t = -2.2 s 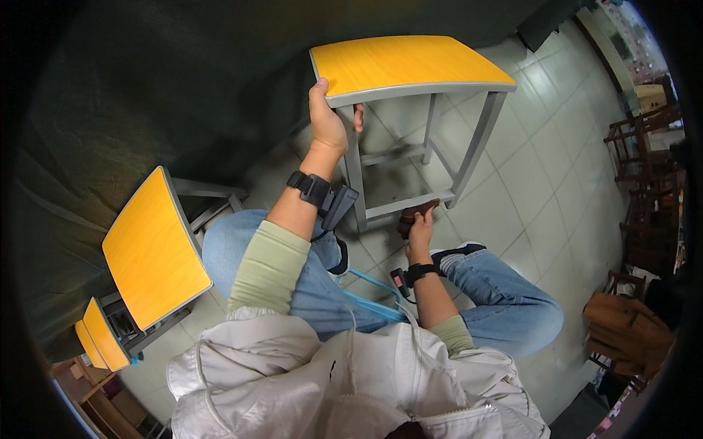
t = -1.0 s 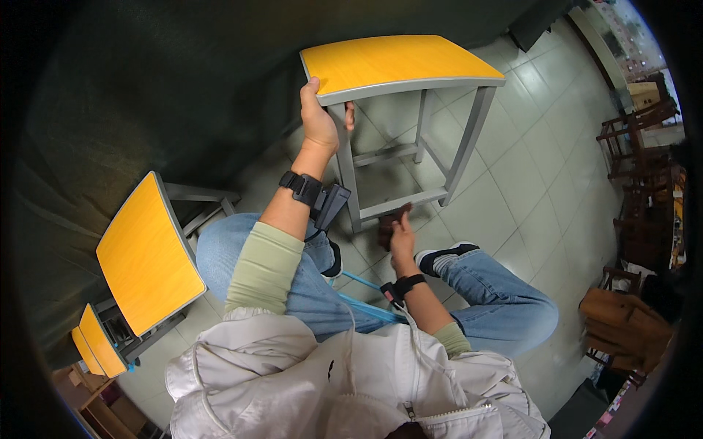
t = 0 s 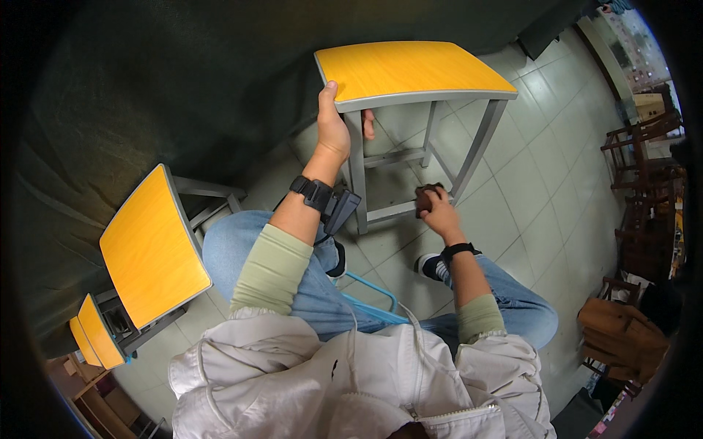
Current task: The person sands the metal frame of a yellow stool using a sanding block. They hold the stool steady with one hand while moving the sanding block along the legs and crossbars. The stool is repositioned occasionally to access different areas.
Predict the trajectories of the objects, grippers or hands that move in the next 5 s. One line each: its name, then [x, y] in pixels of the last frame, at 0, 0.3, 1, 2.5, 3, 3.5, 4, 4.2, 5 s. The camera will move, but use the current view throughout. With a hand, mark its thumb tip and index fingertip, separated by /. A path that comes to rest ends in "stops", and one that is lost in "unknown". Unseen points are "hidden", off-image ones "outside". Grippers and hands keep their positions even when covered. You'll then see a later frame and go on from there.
yellow stool with gray metal frame: [412, 99] [411, 101] [412, 102] [417, 101] [416, 103] [414, 104] [439, 129] [446, 136] [454, 147]
brown sanding cloth: [427, 198] [376, 211] [447, 194] [445, 206] [386, 238] [488, 153] [475, 209] [463, 224] [447, 237]
left hand: [330, 80]/[367, 97] [328, 83]/[363, 98] [325, 86]/[364, 108] [322, 83]/[361, 101] [324, 86]/[363, 103] [319, 93]/[355, 100] [337, 99]/[367, 100] [349, 88]/[377, 95] [445, 121]/[397, 98]
right hand: [420, 214]/[423, 191] [369, 228]/[370, 212] [433, 198]/[434, 195] [448, 198]/[457, 196] [385, 222]/[383, 218] [486, 127]/[484, 115] [479, 182]/[482, 183] [471, 196]/[472, 195] [463, 215]/[472, 205]

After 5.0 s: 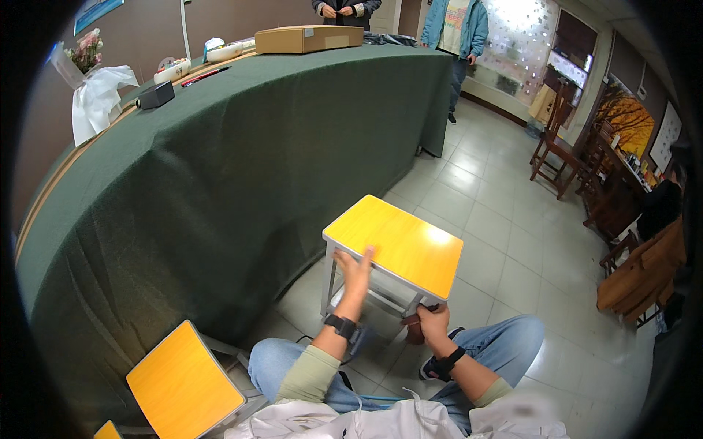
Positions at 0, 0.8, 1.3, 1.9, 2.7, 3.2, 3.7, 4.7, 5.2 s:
yellow stool with gray metal frame: [390, 263] [397, 252] [357, 235] [351, 236] [353, 239] stops
brown sanding cloth: [416, 326] [385, 317] [379, 304] [418, 300] [376, 333] [374, 333] [408, 300] [370, 342] [391, 312]
left hand: [374, 250]/[340, 248] [401, 268]/[410, 269] [321, 219]/[328, 226] [321, 215]/[327, 234] [331, 223]/[338, 237] [332, 228]/[339, 241] [332, 226]/[338, 240] [332, 228]/[338, 242] [335, 233]/[341, 245]
right hand: [419, 305]/[424, 295] [382, 298]/[396, 294] [387, 287]/[383, 282] [431, 281]/[423, 278] [377, 333]/[368, 322] [380, 333]/[372, 331] [424, 292]/[414, 286] [371, 348]/[373, 334] [403, 321]/[392, 310]

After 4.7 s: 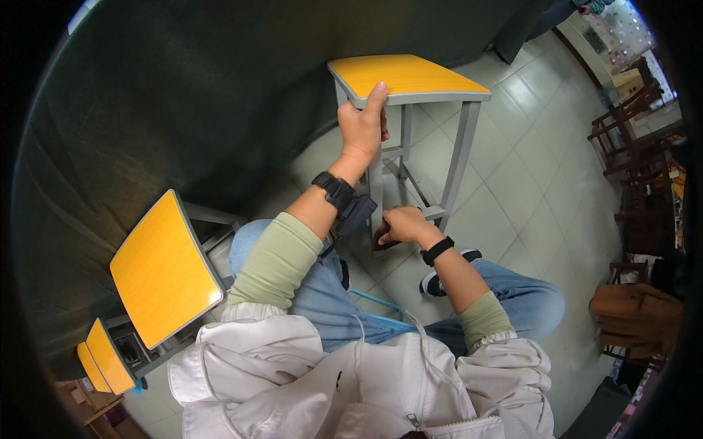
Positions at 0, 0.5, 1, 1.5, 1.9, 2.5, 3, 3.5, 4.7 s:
brown sanding cloth: [384, 236] [418, 209] [410, 227] [383, 224] [420, 211] [466, 209] [389, 227] [392, 239] [379, 236]
right hand: [383, 243]/[390, 227] [428, 224]/[420, 206] [418, 228]/[415, 212] [385, 234]/[387, 217] [418, 223]/[423, 207] [487, 213]/[484, 182] [392, 237]/[393, 205] [379, 240]/[384, 225] [364, 234]/[362, 216]

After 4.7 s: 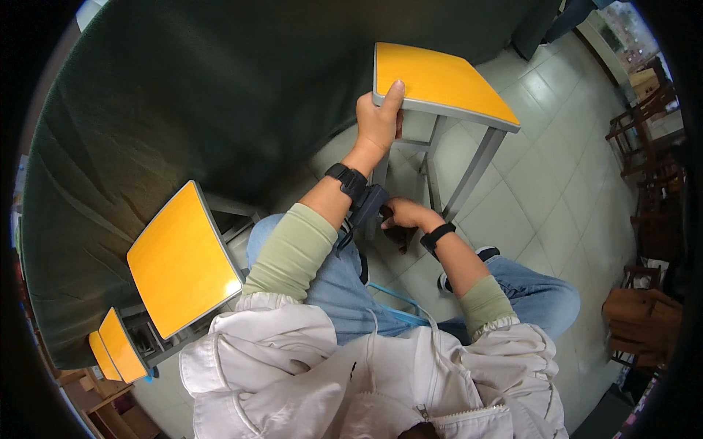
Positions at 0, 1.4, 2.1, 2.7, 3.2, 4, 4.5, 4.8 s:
brown sanding cloth: [398, 230] [427, 218] [418, 231] [395, 212] [385, 203] [383, 217] [384, 216] [380, 199]
left hand: [399, 81]/[403, 105] [400, 75]/[402, 99] [396, 69]/[400, 99] [395, 62]/[399, 93] [400, 60]/[400, 88] stops
right hand: [383, 228]/[381, 210] [426, 221]/[428, 210] [421, 223]/[420, 207] [398, 232]/[391, 215] [387, 203]/[390, 182] [383, 222]/[383, 201] [384, 221]/[384, 204] [387, 178]/[386, 161]

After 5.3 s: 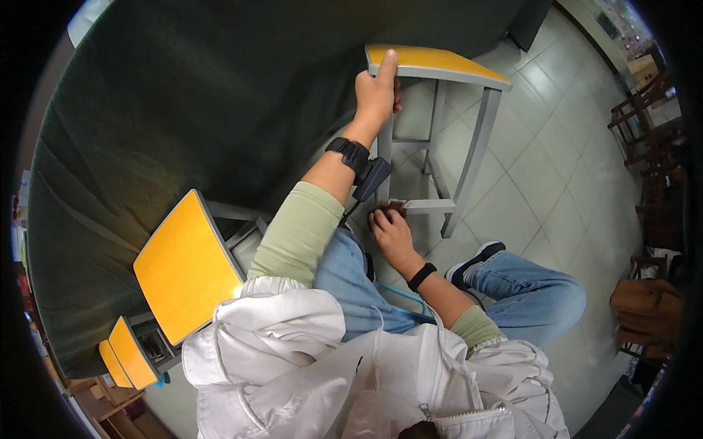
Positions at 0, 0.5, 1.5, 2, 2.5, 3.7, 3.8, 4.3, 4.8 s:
brown sanding cloth: [390, 212] [408, 260] [420, 177] [399, 209] [403, 219] [412, 225] [406, 223] [453, 201] [389, 218]
right hand: [377, 233]/[374, 220] [412, 252]/[413, 244] [418, 211]/[425, 191] [398, 223]/[399, 202] [393, 223]/[396, 213] [400, 224]/[402, 218] [403, 222]/[403, 215] [427, 205]/[428, 204] [393, 212]/[392, 206]

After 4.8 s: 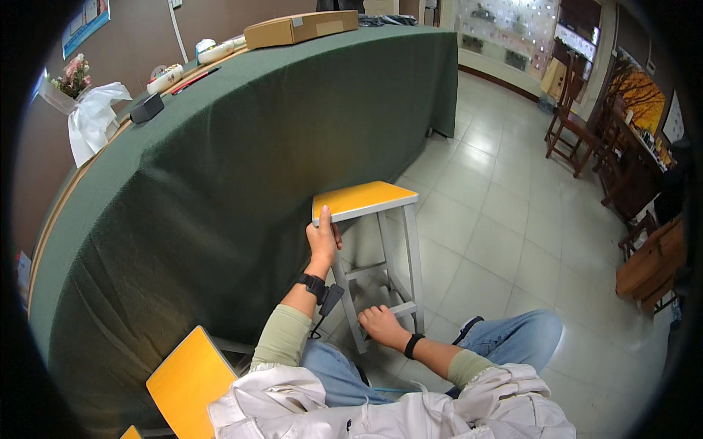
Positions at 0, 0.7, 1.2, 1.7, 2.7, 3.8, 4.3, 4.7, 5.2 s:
yellow stool with gray metal frame: [366, 228] [366, 234] [363, 236] [362, 237] [366, 240] stops
brown sanding cloth: [366, 329] [420, 330] [406, 293] [390, 315] [376, 319] [427, 316] [421, 331] [422, 347] [412, 321]
right hand: [368, 324]/[365, 319] [429, 311]/[419, 305] [413, 291]/[406, 278] [390, 328]/[384, 305] [380, 327]/[371, 316] [429, 314]/[436, 308] [421, 325]/[427, 320] [422, 337]/[428, 333] [408, 337]/[404, 324]

